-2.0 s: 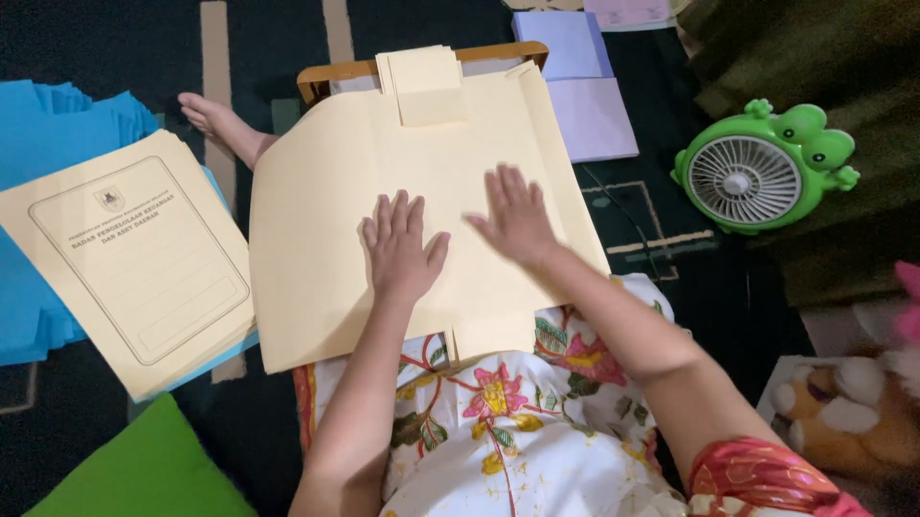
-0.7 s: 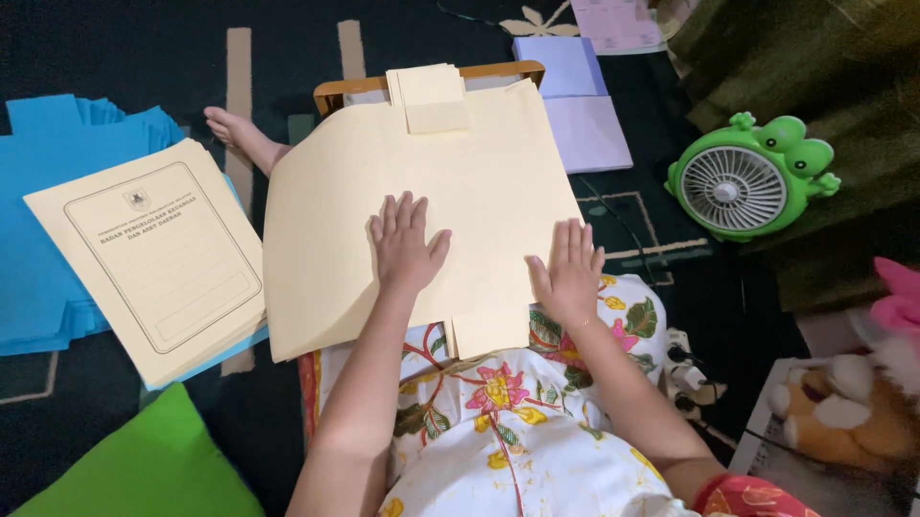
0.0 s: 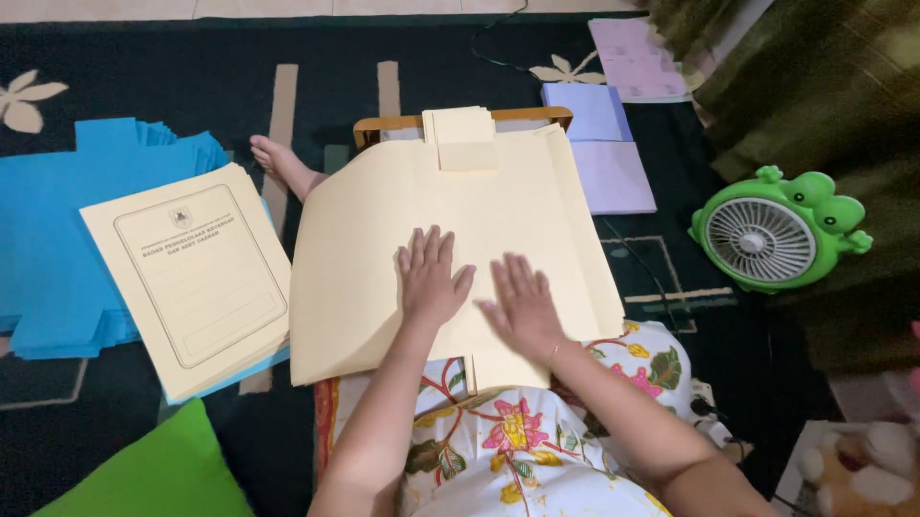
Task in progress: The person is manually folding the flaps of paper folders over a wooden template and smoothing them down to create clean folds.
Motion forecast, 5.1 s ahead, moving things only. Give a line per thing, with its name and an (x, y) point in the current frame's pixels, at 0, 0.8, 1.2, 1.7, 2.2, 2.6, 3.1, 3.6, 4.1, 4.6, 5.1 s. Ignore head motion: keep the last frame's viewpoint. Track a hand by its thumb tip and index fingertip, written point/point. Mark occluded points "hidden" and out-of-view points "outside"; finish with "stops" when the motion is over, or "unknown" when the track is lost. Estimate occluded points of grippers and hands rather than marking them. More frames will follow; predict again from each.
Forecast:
left hand: (472, 266)/(451, 238) (473, 267)/(450, 239) (471, 269)/(448, 240) (471, 265)/(449, 237) (470, 262)/(445, 233) (522, 194)/(493, 168) (514, 144)/(495, 122) (449, 161)/(416, 143) (473, 291)/(434, 260) (518, 243)/(495, 209) (485, 146)/(463, 121)
right hand: (479, 304)/(492, 265) (524, 164)/(555, 149) (534, 229)/(566, 206) (496, 321)/(523, 280) (522, 273)/(560, 240) stops

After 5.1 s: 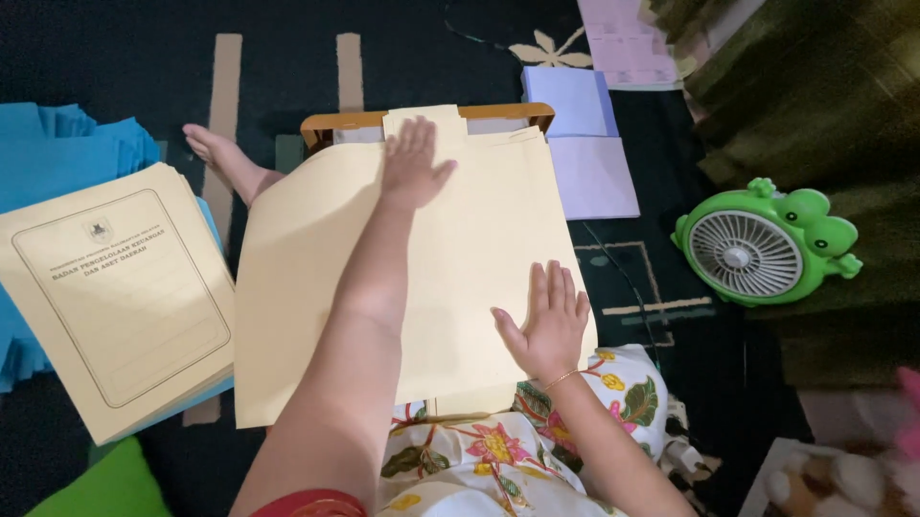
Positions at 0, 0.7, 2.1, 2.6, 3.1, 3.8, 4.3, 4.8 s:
cream paper folder: (414, 273) (404, 348) (433, 270) (428, 315) (440, 398) (342, 394) (283, 367) (283, 367)
cream paper folder with printed cover: (119, 297) (119, 297) (119, 297) (119, 297) (119, 297) (119, 297) (134, 283) (113, 295)
left hand: (456, 157)/(432, 126) (420, 249)/(380, 218) (465, 181)/(453, 145) (416, 218)/(384, 190) (436, 370)/(398, 325) (435, 360)/(400, 314) (153, 380)/(104, 389) (86, 408)/(66, 405)
right hand: (495, 309)/(535, 267) (492, 312)/(533, 270) (516, 305)/(537, 269) (513, 308)/(537, 271) (514, 304)/(535, 269) (509, 287)/(532, 255) (261, 353)/(250, 321) (210, 395)/(223, 351)

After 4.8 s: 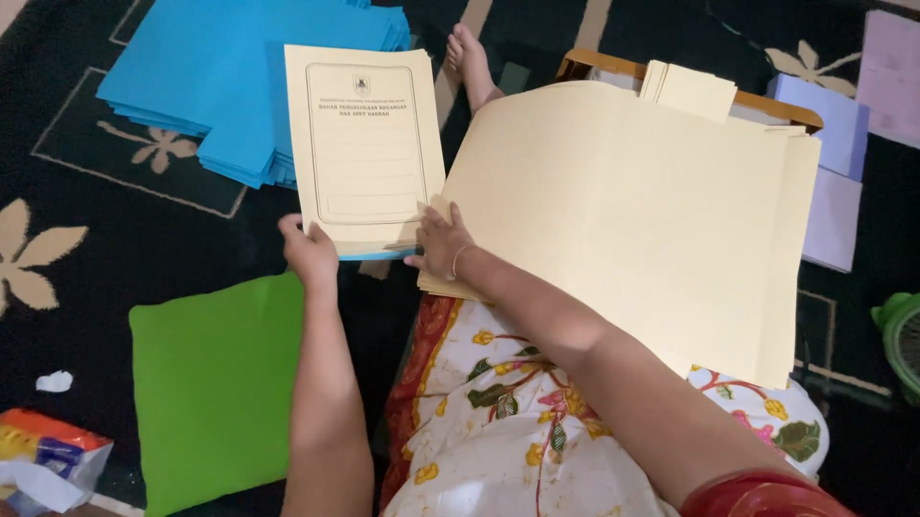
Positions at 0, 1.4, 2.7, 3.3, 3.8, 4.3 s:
cream paper folder with printed cover: (365, 146) (701, 241) (638, 238) (642, 236) (638, 230) (618, 231)
left hand: (312, 228)/(301, 219) (599, 331)/(575, 291) (542, 309)/(550, 323) (646, 266)/(638, 225) (648, 264)/(621, 212) (648, 263)/(619, 214)
right hand: (404, 260)/(418, 231) (740, 369)/(747, 344) (768, 364)/(791, 342) (737, 342)/(736, 314) (718, 251)/(733, 220) (756, 161)/(789, 154)

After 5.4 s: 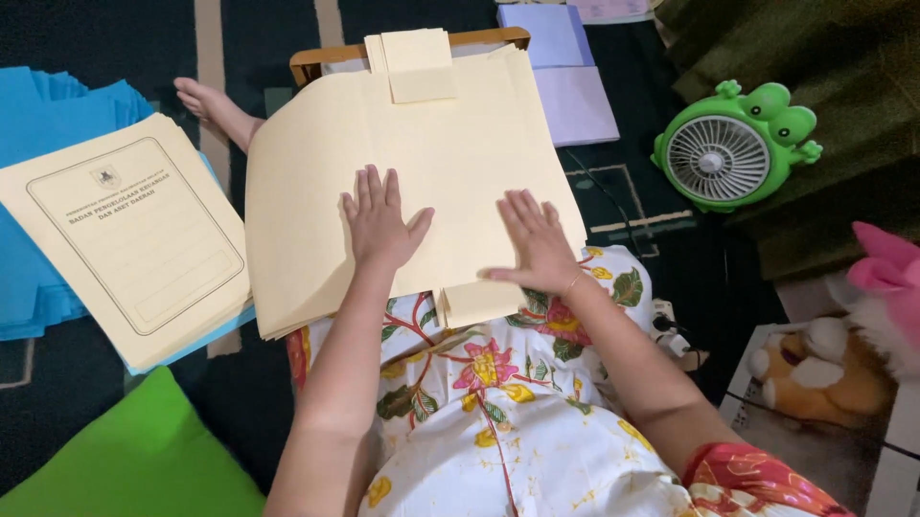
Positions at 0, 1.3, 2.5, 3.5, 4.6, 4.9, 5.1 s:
right hand: (481, 275)/(498, 202) (472, 97)/(490, 74) (443, 277)/(449, 233) (469, 98)/(488, 74) (504, 253)/(531, 211) (431, 291)/(438, 239) (430, 294)/(430, 245)

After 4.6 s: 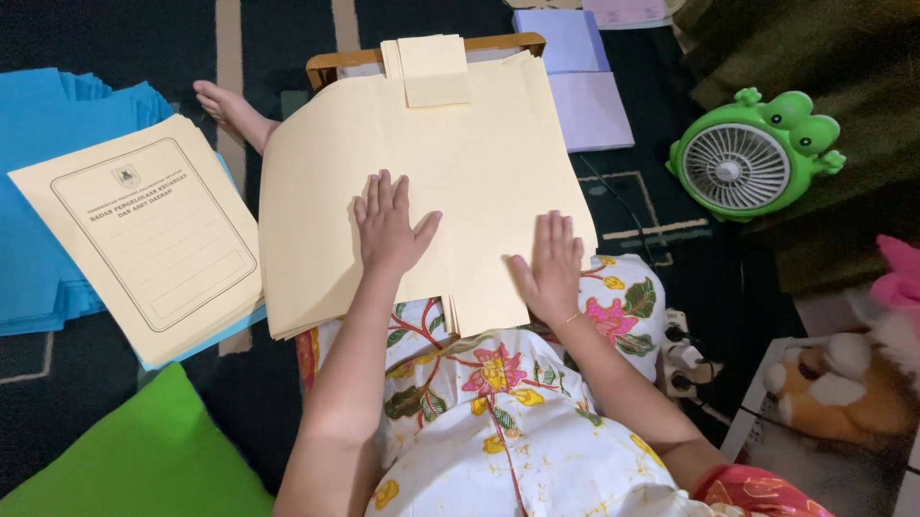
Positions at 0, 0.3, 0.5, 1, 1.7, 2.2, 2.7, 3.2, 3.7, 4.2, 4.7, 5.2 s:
left hand: (438, 212)/(404, 182) (438, 212)/(403, 182) (439, 212)/(404, 183) (440, 214)/(405, 183) (437, 217)/(402, 186) (437, 215)/(403, 185) (437, 214)/(402, 184) (441, 209)/(407, 178) (490, 122)/(463, 86) (478, 89)/(449, 58) (424, 128)/(383, 104) (459, 258)/(420, 222)
right hand: (513, 258)/(541, 217) (438, 295)/(446, 243) (438, 297)/(439, 248) (467, 168)/(487, 136) (502, 161)/(528, 134) (494, 265)/(512, 221) (438, 291)/(442, 241) (520, 194)/(546, 171) stops

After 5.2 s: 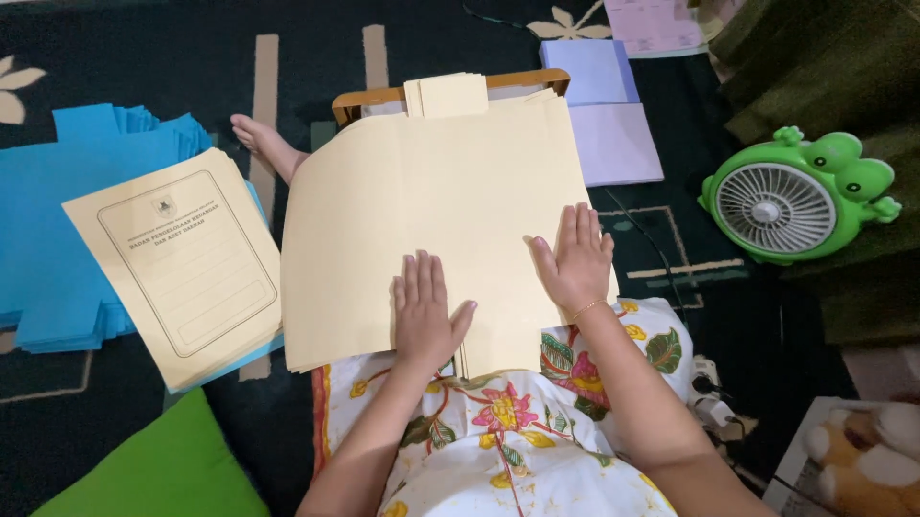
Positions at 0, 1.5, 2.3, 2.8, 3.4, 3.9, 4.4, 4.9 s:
left hand: (472, 301)/(435, 261) (444, 177)/(408, 152) (526, 319)/(506, 268) (519, 172)/(502, 131) (434, 149)/(399, 122) (457, 270)/(417, 237) (533, 329)/(508, 276) (521, 186)/(499, 140)

